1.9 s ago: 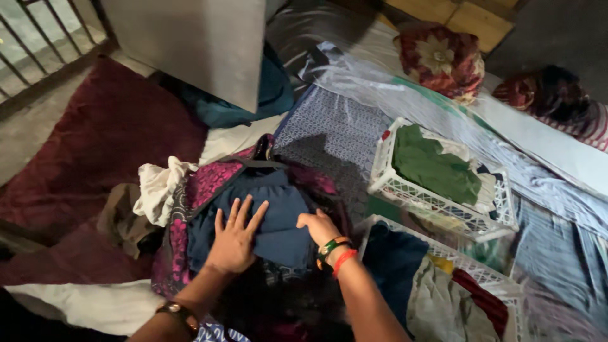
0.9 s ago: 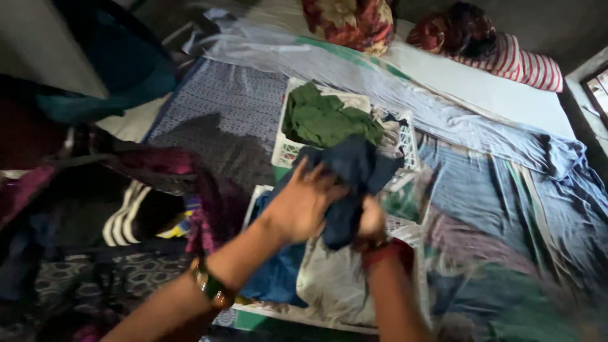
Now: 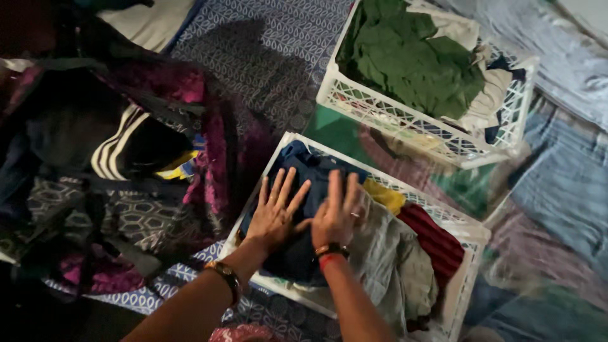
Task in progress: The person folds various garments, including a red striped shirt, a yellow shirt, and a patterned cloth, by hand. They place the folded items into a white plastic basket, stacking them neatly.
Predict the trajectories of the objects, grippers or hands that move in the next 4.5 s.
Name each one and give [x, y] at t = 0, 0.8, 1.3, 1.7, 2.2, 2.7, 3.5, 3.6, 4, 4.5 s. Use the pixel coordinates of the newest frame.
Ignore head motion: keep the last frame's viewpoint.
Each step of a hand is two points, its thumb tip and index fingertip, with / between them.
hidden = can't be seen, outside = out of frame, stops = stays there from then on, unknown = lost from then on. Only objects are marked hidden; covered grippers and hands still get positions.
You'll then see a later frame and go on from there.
dark blue shorts: [304, 220] [304, 227] [290, 216] [281, 232] stops
black garment with white stripes: [105, 141] [105, 141] [105, 141] [117, 145] [59, 172] [142, 187] [443, 295] [432, 287] [439, 282] [422, 280]
left hand: [309, 222]/[308, 181] [311, 220]/[308, 182] [206, 232]/[222, 205] [124, 178]/[116, 136] [77, 268]/[104, 224] [79, 152]/[138, 143] [423, 293]/[427, 228] [420, 287]/[417, 229] [398, 274]/[408, 240] [387, 283]/[390, 244]
right hand: [329, 203]/[338, 174] [317, 200]/[333, 170] [309, 205]/[340, 187] [175, 179]/[204, 156] [151, 169]/[136, 179] [202, 198]/[195, 199] [470, 299]/[454, 291] [452, 292]/[450, 292] [425, 283]/[449, 263] [401, 272]/[433, 262]

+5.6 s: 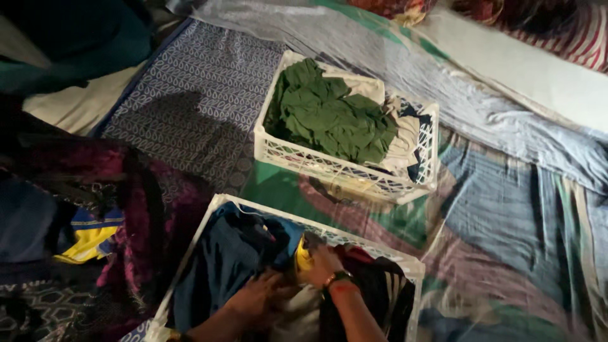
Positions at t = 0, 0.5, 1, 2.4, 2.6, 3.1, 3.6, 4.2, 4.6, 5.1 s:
yellow shirt: [304, 255] [313, 245] [348, 230] [362, 310] [357, 307] [353, 299] [361, 289] [391, 295] stops
pink and black patterned bag: [85, 247] [85, 247] [85, 247] [85, 247] [85, 247] [85, 247] [85, 247] [85, 247] [75, 254] [112, 250]
left hand: [285, 320]/[297, 290] [290, 325]/[301, 291] [300, 276]/[300, 234] outside/[349, 334] outside/[358, 340] outside/[358, 327] outside/[354, 337] outside/[287, 317] [82, 278]/[89, 261] outside
right hand: [298, 274]/[309, 253] [317, 256]/[330, 249] [380, 229]/[383, 203] [351, 303]/[381, 282] [348, 300]/[373, 272] [345, 290]/[368, 262] [341, 289]/[373, 267] [323, 276]/[348, 265] [137, 262]/[152, 238] [149, 264]/[177, 258]

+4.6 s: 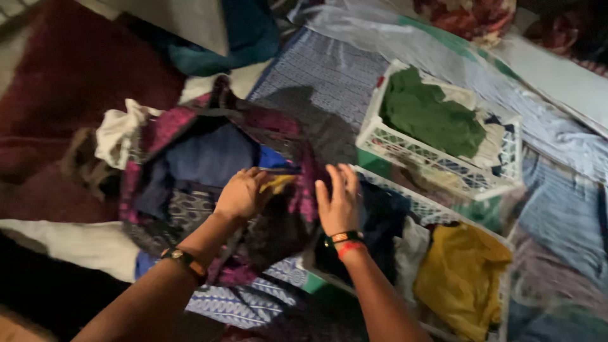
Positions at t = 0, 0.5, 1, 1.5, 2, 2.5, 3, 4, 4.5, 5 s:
yellow and blue shirt: [277, 173] [277, 173] [273, 172] [262, 168] [267, 166] [226, 147] [181, 95] [446, 256] [454, 242] [434, 226]
pink and black patterned bag: [219, 190] [234, 195] [228, 183] [219, 183] stops
left hand: [276, 190]/[276, 181] [261, 280]/[268, 248] [224, 177]/[224, 171] [204, 210]/[224, 208] [239, 186]/[229, 180] [236, 179]/[242, 138] [218, 92]/[258, 93] [443, 255]/[459, 225] [409, 247]/[411, 219] [397, 282]/[400, 255]
right hand: [319, 184]/[329, 169] [282, 204]/[298, 205] [289, 189]/[299, 200] [282, 178]/[296, 188] [287, 174]/[295, 174] [281, 150]/[288, 141] [267, 125]/[271, 105] [433, 285]/[428, 281] [442, 270]/[477, 257] [408, 236]/[417, 220]

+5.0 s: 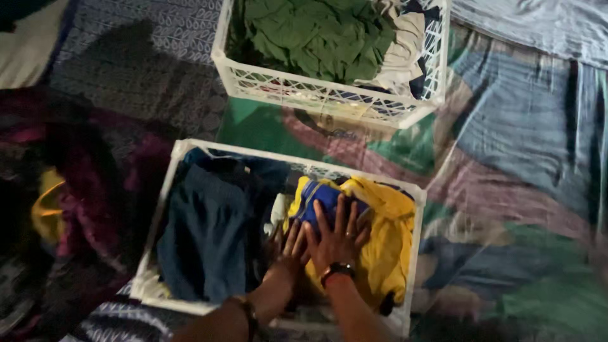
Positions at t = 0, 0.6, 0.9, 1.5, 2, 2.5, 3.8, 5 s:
yellow and blue shirt: [323, 223] [315, 226] [327, 239] [319, 237] stops
navy blue garment: [8, 204] [8, 204] [8, 204] [8, 204] outside outside outside [224, 231]
left hand: [310, 275]/[315, 239] [290, 274]/[307, 245] [254, 269]/[268, 247] outside [4, 227]/outside outside outside [204, 226]/[186, 165]
right hand: [308, 226]/[319, 201] [316, 227]/[319, 199] [297, 219]/[312, 197] [4, 222]/[44, 188] [17, 192]/[60, 179] [0, 185]/[51, 180] [17, 218]/[43, 208] [255, 208]/[290, 189]

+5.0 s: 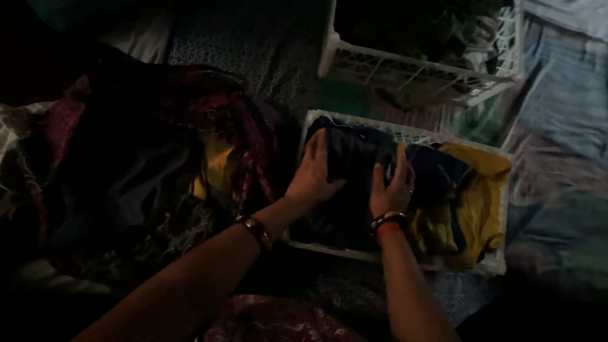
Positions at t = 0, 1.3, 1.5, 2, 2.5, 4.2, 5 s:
navy blue garment: [350, 185] [340, 189] [340, 180] [334, 189] stops
dark grey-navy garment: [128, 185] [128, 185] [128, 185] [123, 196] [144, 174] [441, 175] [380, 199]
left hand: [334, 182]/[317, 132] [323, 184]/[336, 155] [290, 189]/[305, 171] [148, 184]/[98, 159] [146, 186]/[140, 156] [422, 136]/[407, 141] [390, 195]/[393, 164]
right hand: [372, 167]/[397, 150] [344, 173]/[345, 147] [320, 151]/[332, 131] [173, 209]/[182, 190] [192, 176]/[214, 148] [474, 194]/[463, 193] [395, 185]/[407, 166]

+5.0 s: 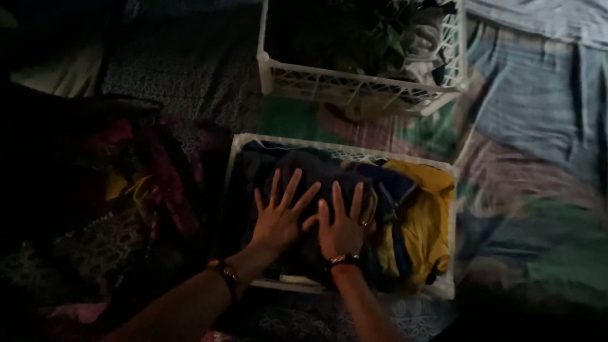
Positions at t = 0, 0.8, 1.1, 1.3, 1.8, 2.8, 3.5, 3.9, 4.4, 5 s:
dark grey-navy garment: [313, 219] [311, 209] [305, 203] [303, 200] [319, 195] stops
pink and black patterned bag: [100, 209] [100, 209] [100, 209] [100, 209] [100, 209] [105, 202] [123, 195] [103, 203] [14, 199] outside
left hand: [316, 218]/[318, 184] [315, 208]/[318, 178] [310, 209]/[315, 175] [300, 203]/[307, 173] [174, 174]/[175, 136] [45, 165]/[47, 148] [82, 112]/[45, 64] [136, 118]/[143, 111] outside/[29, 78] outside/[23, 119]
right hand: [323, 205]/[338, 184] [324, 194]/[330, 181] [322, 192]/[332, 174] [317, 182]/[331, 164] [206, 151]/[217, 133] [136, 175]/[145, 158] [155, 279]/[169, 258] [76, 86]/[77, 91] [48, 43]/[10, 17] outside

